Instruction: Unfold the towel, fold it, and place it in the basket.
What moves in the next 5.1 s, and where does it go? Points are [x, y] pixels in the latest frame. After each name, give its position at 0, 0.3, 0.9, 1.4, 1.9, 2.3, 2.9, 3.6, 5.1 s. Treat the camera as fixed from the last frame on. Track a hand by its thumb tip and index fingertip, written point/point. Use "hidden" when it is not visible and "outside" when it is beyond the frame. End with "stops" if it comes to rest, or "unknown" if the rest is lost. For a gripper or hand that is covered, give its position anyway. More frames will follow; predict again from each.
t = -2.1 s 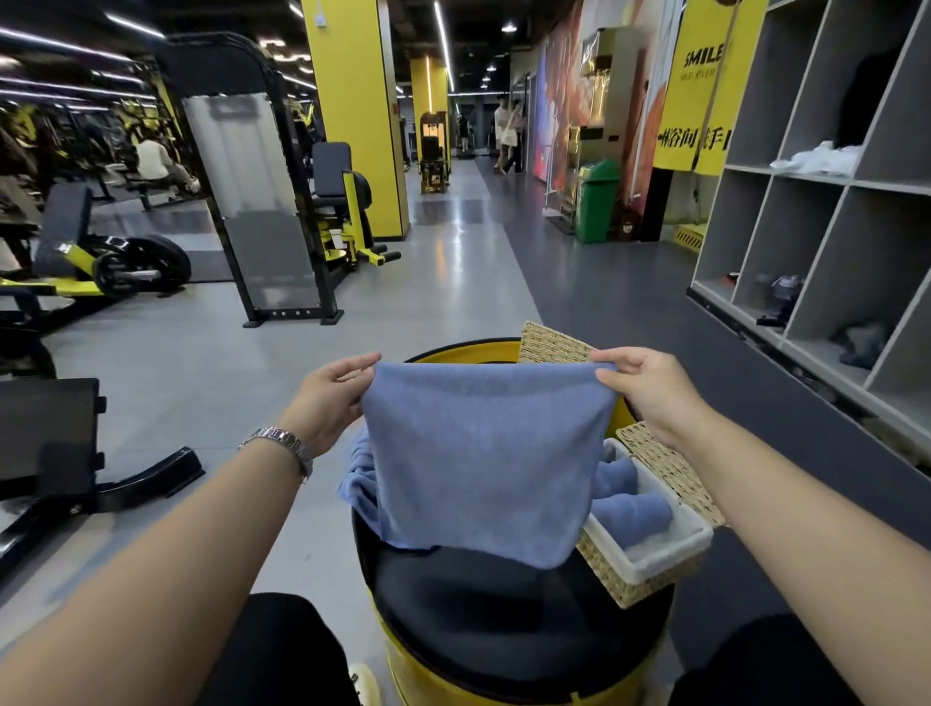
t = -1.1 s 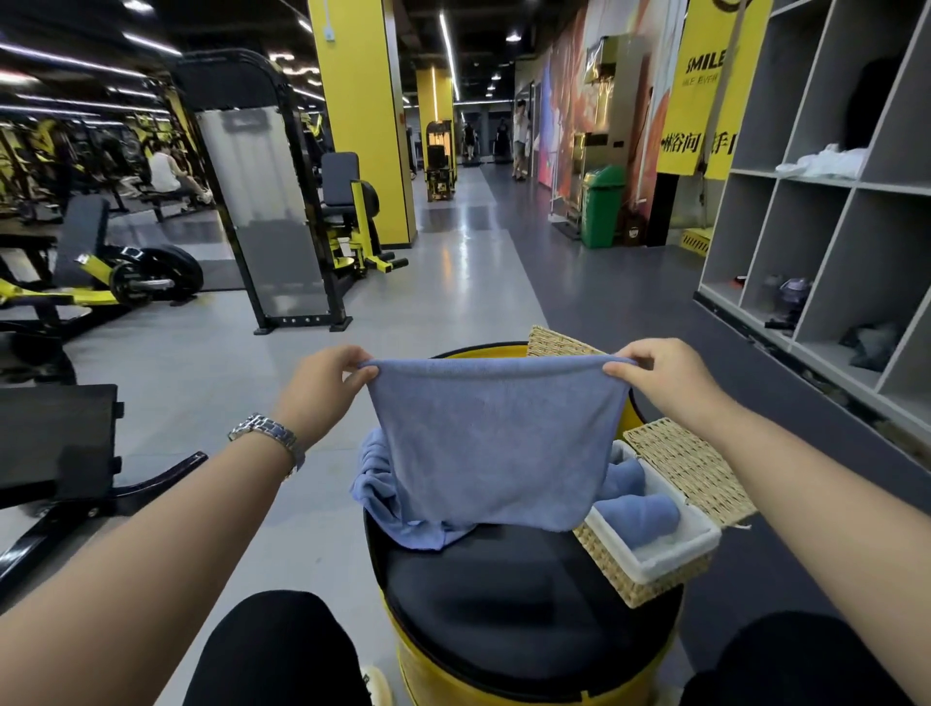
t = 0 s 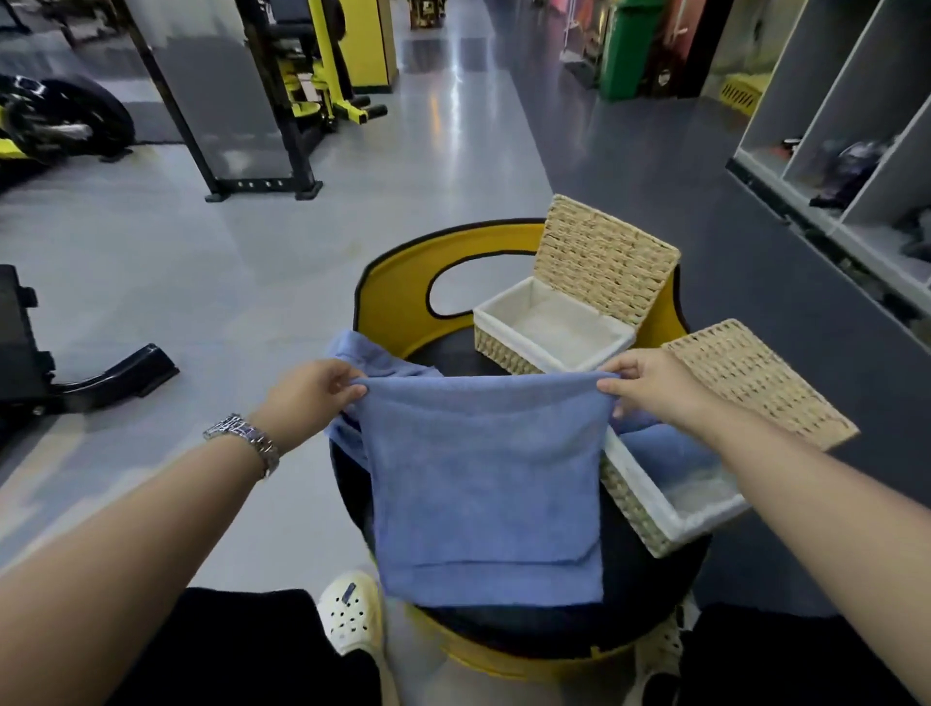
blue towel: [487, 488] [481, 481] [486, 517] [481, 521] [482, 517] [532, 526] [547, 511] [512, 532] [527, 535]
left hand: [363, 389]/[357, 397] [359, 431]/[369, 427] [380, 600]/[417, 530] [393, 470]/[389, 466] [411, 475]/[397, 475] [515, 449]/[494, 467] [520, 564]/[529, 548] [474, 511]/[456, 477] [501, 574]/[496, 481]
right hand: [605, 384]/[599, 387] [597, 411]/[584, 407] [611, 549]/[594, 559] [538, 498]/[521, 497] [520, 493]/[503, 487] [502, 433]/[500, 443] [566, 474]/[553, 472] [543, 491]/[516, 447] [562, 557]/[533, 488]

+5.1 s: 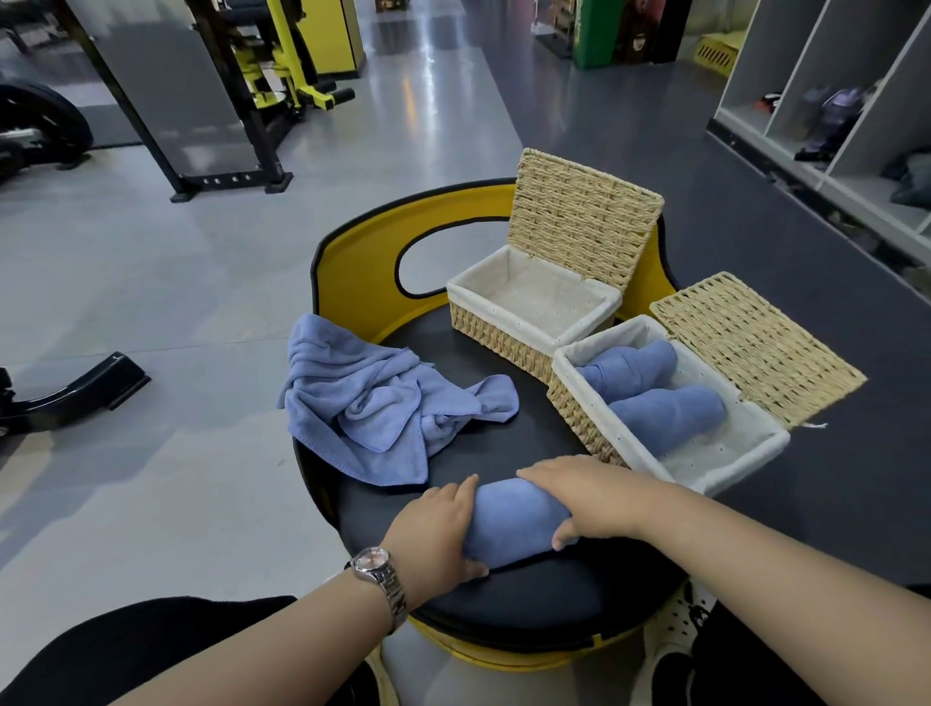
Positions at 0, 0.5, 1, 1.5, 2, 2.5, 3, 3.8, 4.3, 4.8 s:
blue towel: [514, 521] [525, 514] [716, 423] [690, 442] [690, 453] [691, 450] [701, 446] stops
blue towel: [368, 403] [368, 403] [368, 403] [368, 403] [368, 403] [368, 403] [372, 406] [370, 395] [416, 416] [442, 474]
left hand: [489, 566]/[478, 466] [489, 539]/[480, 504] [704, 456]/[679, 427] [678, 456]/[660, 442] [658, 469]/[645, 450] [669, 428]/[660, 428] [346, 432]/[354, 422] [427, 417]/[433, 416] [376, 478]/[393, 419] [490, 494]/[487, 503]
right hand: [553, 543]/[518, 469] [570, 513]/[556, 490] [754, 434]/[743, 415] [727, 424]/[709, 413] [729, 427]/[721, 433] [724, 414]/[704, 411] [490, 420]/[492, 431] [485, 395]/[474, 406] [500, 490]/[484, 441] [470, 433]/[466, 421]

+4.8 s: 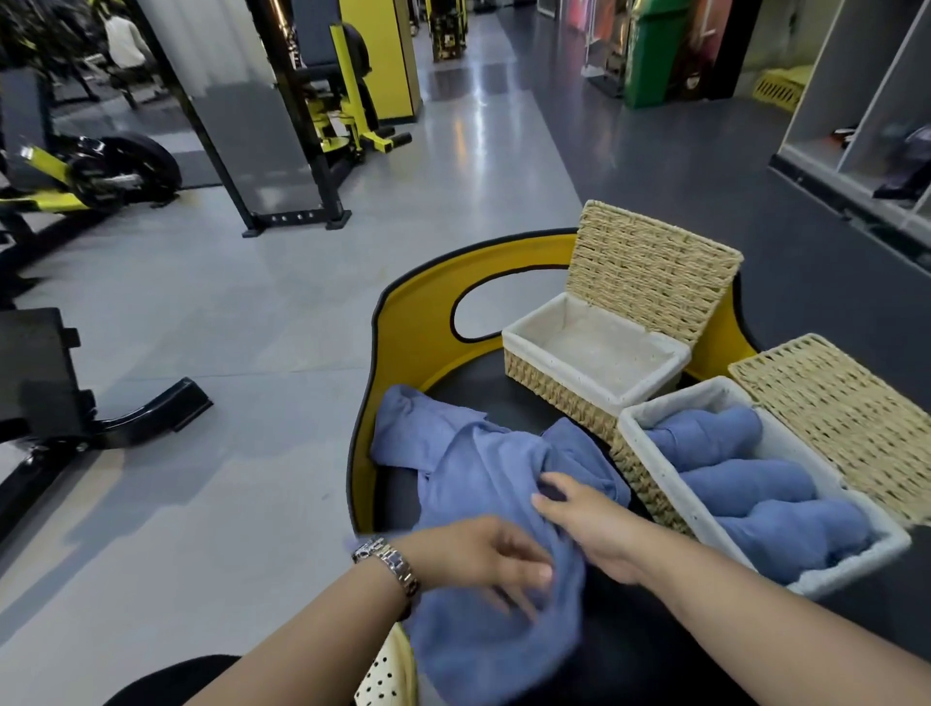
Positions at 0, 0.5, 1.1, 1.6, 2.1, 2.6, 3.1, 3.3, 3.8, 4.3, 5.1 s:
blue towel: [495, 539] [531, 583] [519, 457] [526, 437] [564, 433] [610, 385] [576, 444] [574, 442] outside [528, 578] [525, 586]
left hand: [551, 574]/[547, 583] [467, 486]/[464, 484] [395, 369]/[422, 375] [406, 367]/[400, 334] [415, 368]/[415, 346] [334, 235]/[328, 161] [234, 241]/[261, 257] [197, 218]/[229, 224] [109, 636]/[211, 547] [388, 429]/[388, 442] [410, 641]/[438, 604]
right hand: [527, 498]/[522, 482] [561, 519]/[547, 537] [651, 447]/[632, 412] [673, 375]/[658, 340] [751, 354]/[751, 307] outside outside outside outside [656, 432]/[668, 436] [670, 621]/[657, 629]

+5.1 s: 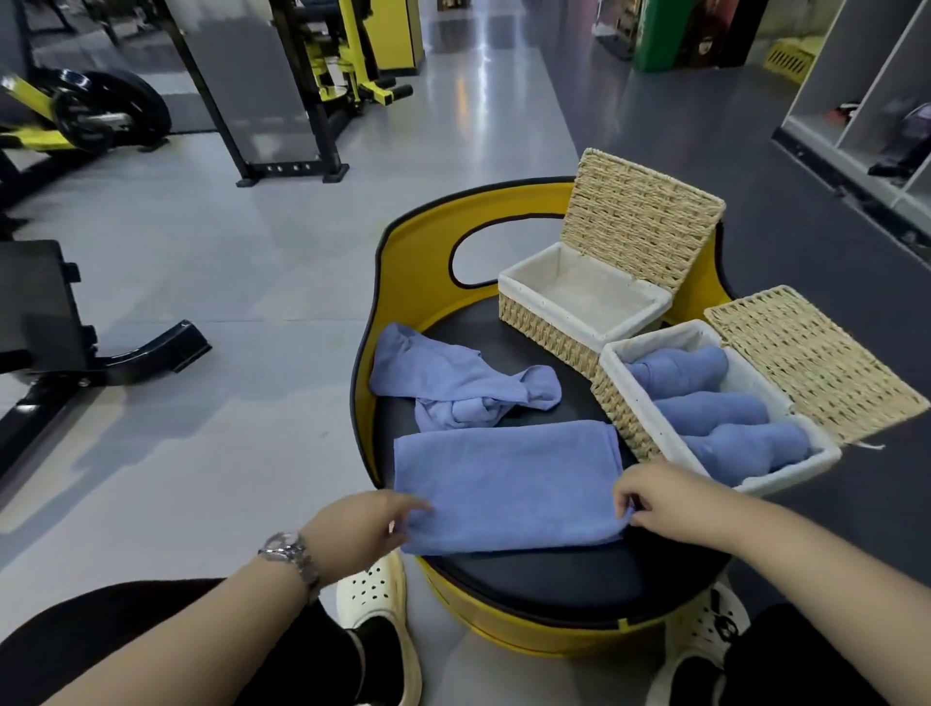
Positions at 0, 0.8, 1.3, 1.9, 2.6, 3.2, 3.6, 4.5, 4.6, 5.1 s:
blue towel: [509, 488] [507, 487] [573, 478] [560, 492] [528, 507] [541, 478] [541, 497] [566, 262] [564, 278] [566, 296]
left hand: [406, 530]/[431, 503] [415, 496]/[393, 512] [596, 463]/[595, 462] [536, 513]/[519, 519] [491, 475]/[484, 447] [510, 504]/[498, 485] [520, 519]/[515, 469] [550, 275]/[546, 257] [552, 287]/[546, 271] [556, 293]/[547, 289]
right hand: [632, 516]/[620, 522] [576, 459]/[555, 461] [565, 414]/[572, 389] [598, 454]/[567, 447] [568, 484]/[564, 428] [604, 482]/[593, 480] [572, 518]/[554, 443] [588, 253]/[592, 246] [580, 271]/[577, 262] [569, 295]/[564, 279]

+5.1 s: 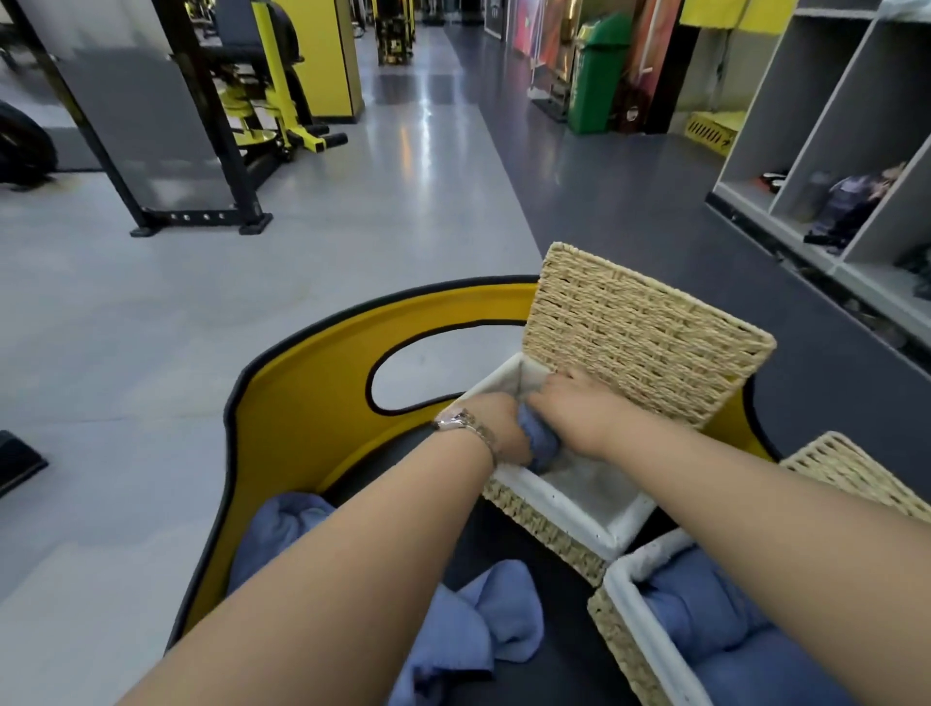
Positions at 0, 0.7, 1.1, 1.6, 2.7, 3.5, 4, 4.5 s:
blue towel: [444, 619] outside outside outside outside outside outside hidden
left hand: [525, 439]/[510, 426] outside outside outside outside outside outside unknown
right hand: [542, 437]/[533, 410] outside outside outside outside outside outside unknown

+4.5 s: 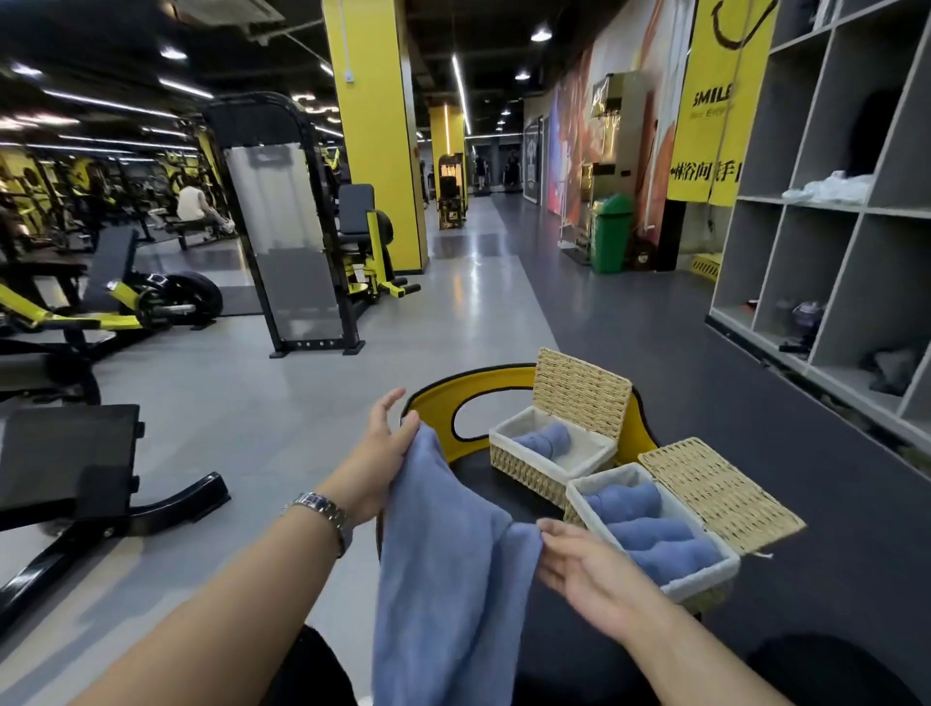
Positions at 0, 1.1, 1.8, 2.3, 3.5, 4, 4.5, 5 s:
blue towel: [448, 575] [505, 447] [513, 464] [507, 592] [491, 574] [489, 575] [514, 558] [536, 558]
left hand: [420, 409]/[413, 388] [391, 350]/[397, 338] [372, 400]/[362, 408] [388, 484]/[385, 487] [404, 606]/[420, 598] [422, 592]/[395, 587] [486, 544]/[481, 543] [542, 615]/[547, 604]
right hand: [534, 544]/[530, 529] [630, 361]/[619, 330] [660, 384]/[646, 389] [605, 468]/[600, 473] [594, 603]/[584, 615] [569, 600]/[562, 596] [528, 555]/[526, 543] [560, 565]/[542, 545]

